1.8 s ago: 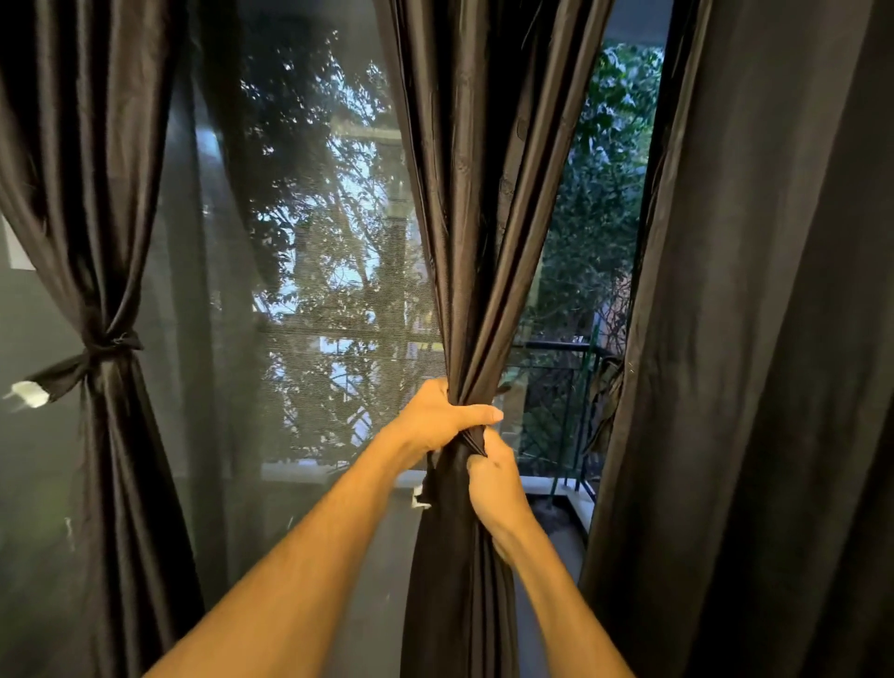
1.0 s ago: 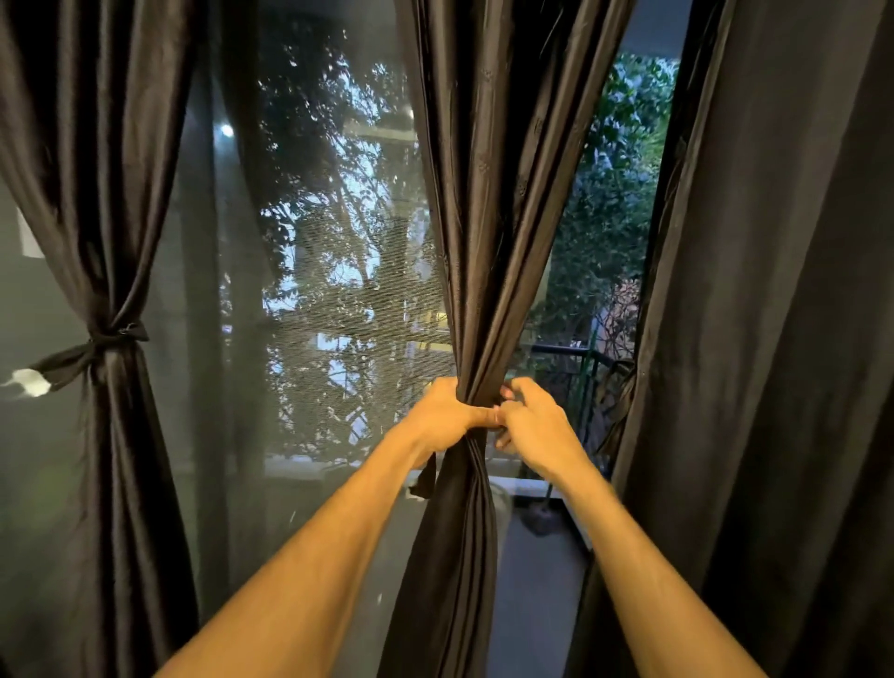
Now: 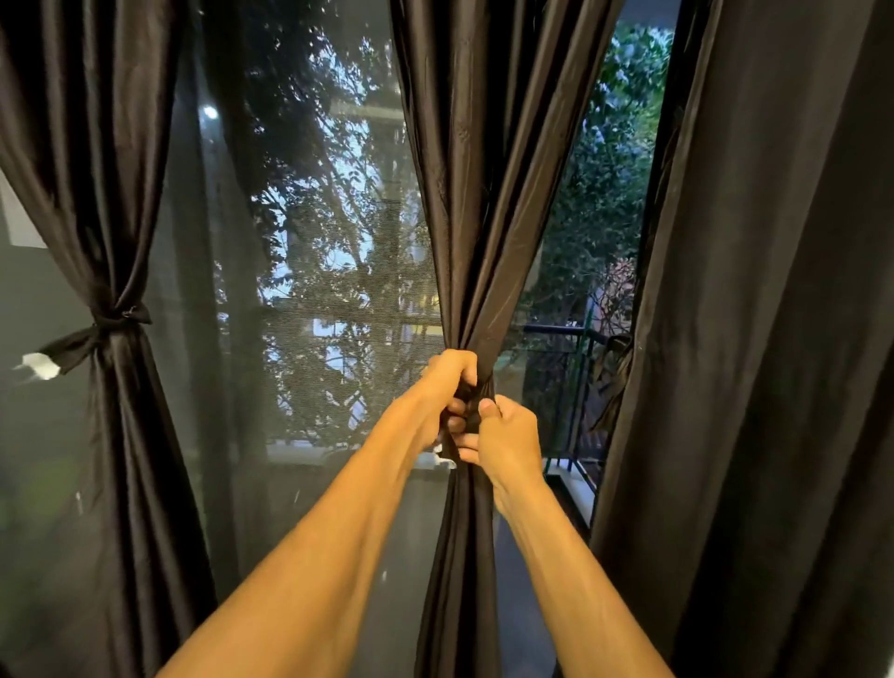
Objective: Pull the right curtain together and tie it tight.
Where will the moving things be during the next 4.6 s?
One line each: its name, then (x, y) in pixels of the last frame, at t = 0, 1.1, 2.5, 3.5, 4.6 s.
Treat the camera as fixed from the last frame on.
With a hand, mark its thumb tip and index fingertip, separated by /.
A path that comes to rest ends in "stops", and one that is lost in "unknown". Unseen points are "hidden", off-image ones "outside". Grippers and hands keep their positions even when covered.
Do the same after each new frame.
brown curtain tieback with white tag: (469, 408) (458, 403) (469, 402) (452, 402) (458, 409)
left hand: (476, 384)/(468, 384) (452, 376)/(439, 406) (470, 405)/(480, 393) (464, 411)/(456, 419) (458, 415)/(459, 410)
right hand: (485, 406)/(467, 418) (467, 409)/(465, 437) (480, 419)/(475, 420) (469, 421)/(463, 384) (462, 413)/(457, 408)

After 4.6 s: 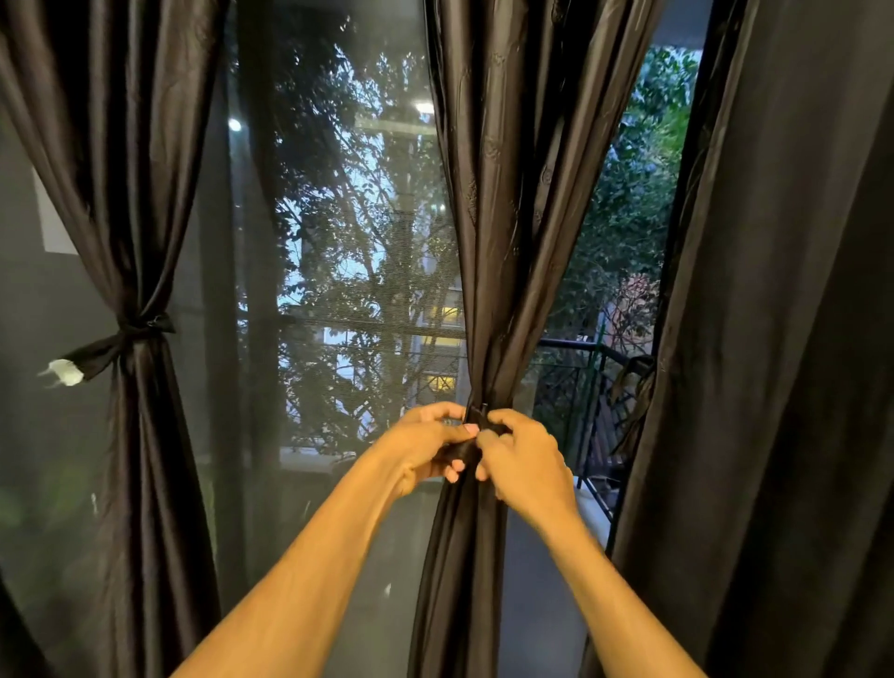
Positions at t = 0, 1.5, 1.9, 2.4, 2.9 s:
dark brown curtain: (506, 287) (503, 288) (500, 284) (492, 299) (492, 299)
brown curtain tieback with white tag: (476, 426) (481, 417) (475, 413) (474, 403) (474, 398)
left hand: (476, 432)/(478, 428) (454, 423)/(446, 441) (447, 430)/(443, 448) (450, 451)/(444, 466) (532, 499)/(523, 514)
right hand: (480, 430)/(475, 426) (517, 402)/(509, 396) (520, 391)/(508, 385) (501, 431)/(503, 407) (552, 505)/(548, 516)

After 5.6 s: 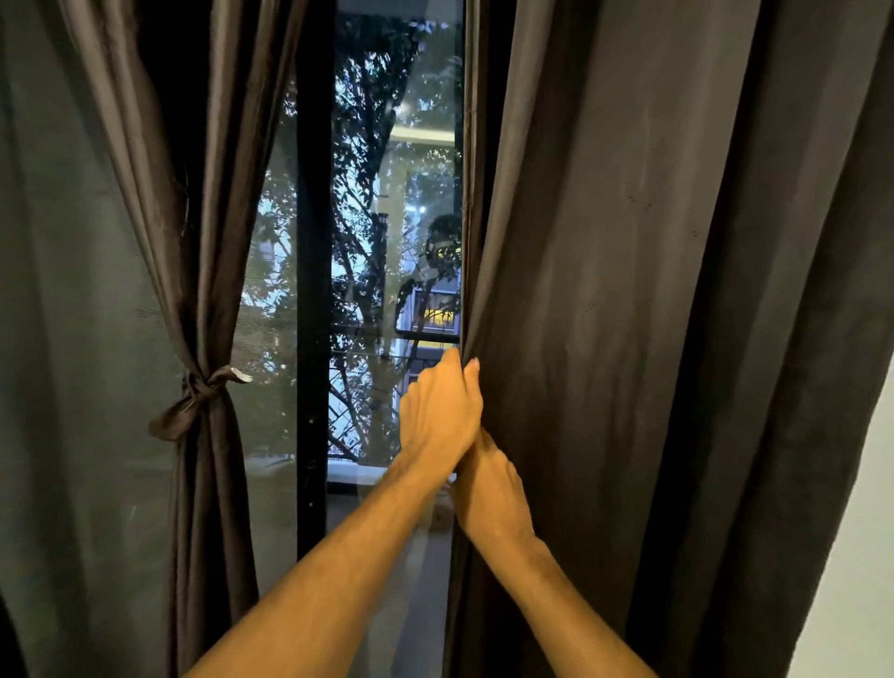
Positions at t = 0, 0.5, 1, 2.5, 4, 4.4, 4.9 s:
dark brown curtain: (668, 322) (704, 338) (733, 341) (803, 336) (765, 316) (798, 320) (862, 317)
left hand: (475, 357)/(458, 371) (476, 358)/(466, 379) (505, 362)/(495, 382) (564, 372)/(547, 377) (609, 377)/(596, 384) (646, 372)/(613, 381) (634, 374)/(615, 388)
right hand: (452, 460)/(460, 414) (533, 405)/(555, 376) (589, 427)/(595, 388) (567, 459)/(582, 423) (566, 470)/(560, 452) (575, 481)/(576, 470) (690, 432)/(744, 416)

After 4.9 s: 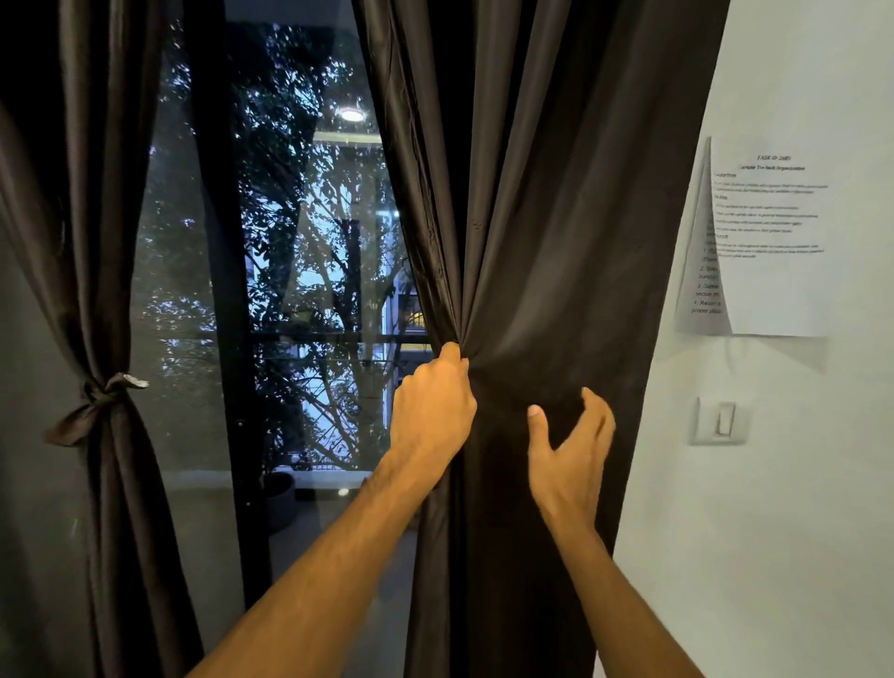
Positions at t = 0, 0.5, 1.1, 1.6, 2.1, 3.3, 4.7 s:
dark brown curtain: (548, 294) (521, 287) (482, 270) (473, 273) (474, 272) (502, 271) (494, 278)
brown curtain tieback: hidden hidden hidden hidden (400, 370) (530, 374) (483, 391)
left hand: (467, 356)/(457, 369) (465, 356)/(455, 367) (463, 371)/(463, 361) (480, 351)/(452, 347) (523, 355)/(435, 358) (520, 381)/(508, 351) (471, 388)/(474, 380)
right hand: (534, 404)/(587, 388) (535, 400)/(537, 401) (430, 448)/(439, 429) unknown

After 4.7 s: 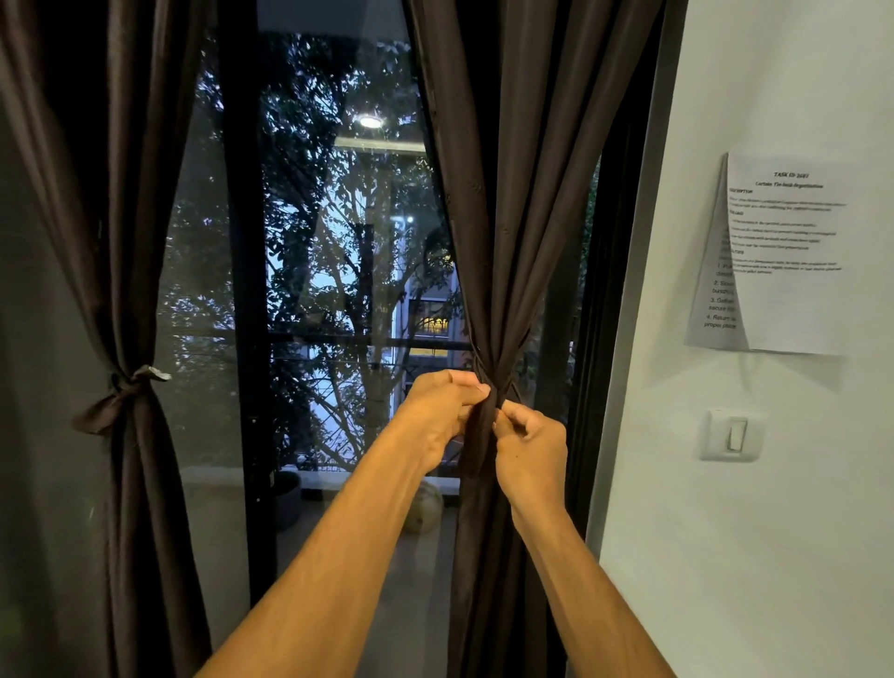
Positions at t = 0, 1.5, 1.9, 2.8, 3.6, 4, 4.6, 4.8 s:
left hand: (483, 394)/(485, 386) (503, 395)/(490, 409) (496, 391)/(488, 402) (483, 401)/(493, 392) (481, 405)/(494, 395) (483, 405)/(484, 398) (485, 405)/(489, 401) (483, 411)/(482, 403)
right hand: (492, 407)/(478, 402) (487, 418)/(495, 377) (499, 391)/(501, 377) (485, 392)/(488, 395) (483, 402)/(489, 382) (485, 402)/(488, 396) (483, 397)/(498, 394) (490, 396)/(509, 397)

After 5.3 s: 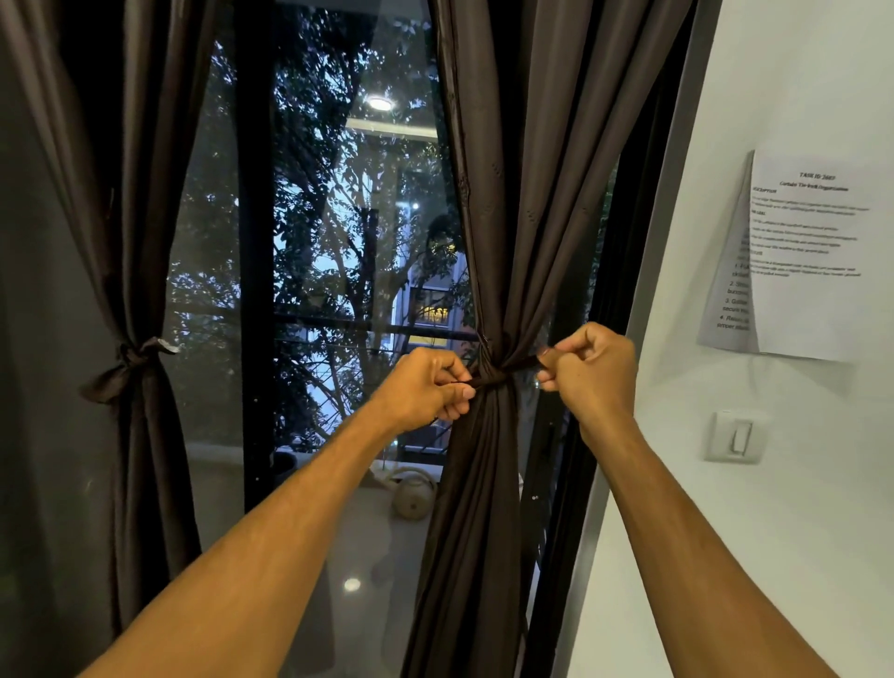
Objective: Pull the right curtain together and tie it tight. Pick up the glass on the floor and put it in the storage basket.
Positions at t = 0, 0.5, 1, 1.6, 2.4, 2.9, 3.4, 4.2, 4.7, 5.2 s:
dark brown curtain: (517, 273) (522, 272) (508, 273) (463, 663) stops
left hand: (467, 392)/(467, 389) (473, 399)/(471, 402) (469, 389)/(470, 399) (412, 497)/(415, 513) outside outside outside outside outside outside
right hand: (549, 349)/(558, 356) (559, 342)/(566, 350) (519, 391)/(523, 384) (453, 512)/(447, 517) outside outside outside outside outside outside

